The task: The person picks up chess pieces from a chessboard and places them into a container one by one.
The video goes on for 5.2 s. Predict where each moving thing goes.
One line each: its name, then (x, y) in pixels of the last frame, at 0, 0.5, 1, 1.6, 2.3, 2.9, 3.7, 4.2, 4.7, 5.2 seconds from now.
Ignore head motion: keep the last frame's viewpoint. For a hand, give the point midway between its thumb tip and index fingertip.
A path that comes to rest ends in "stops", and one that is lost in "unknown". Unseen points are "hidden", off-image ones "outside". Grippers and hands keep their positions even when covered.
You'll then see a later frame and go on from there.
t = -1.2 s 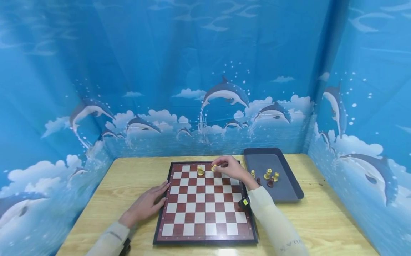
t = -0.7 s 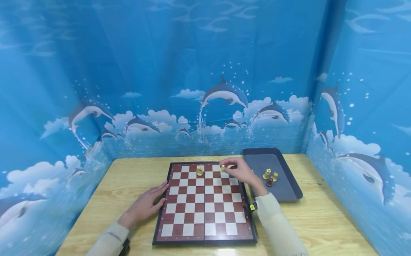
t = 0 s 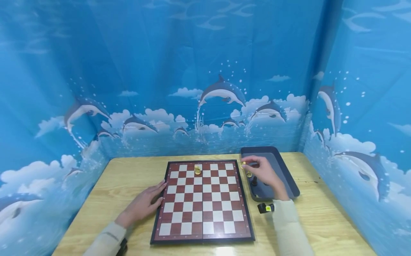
small cream chess pawn: (244, 164) (253, 164) (256, 165) (258, 167) (259, 178) stops
right hand: (241, 164) (252, 163) (254, 164) (256, 166) (258, 167) (258, 166) (246, 166) (222, 166) (206, 163) (194, 169)

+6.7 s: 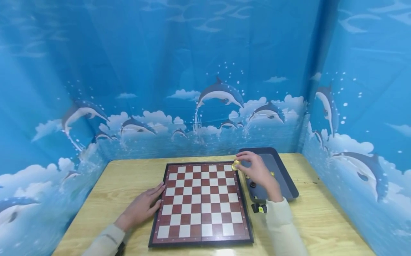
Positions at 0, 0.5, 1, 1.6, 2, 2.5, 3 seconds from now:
larger cream chess piece: (235, 165) (248, 164) (257, 165) (256, 166) (256, 166) (256, 167) (251, 172)
right hand: (234, 164) (247, 163) (256, 163) stops

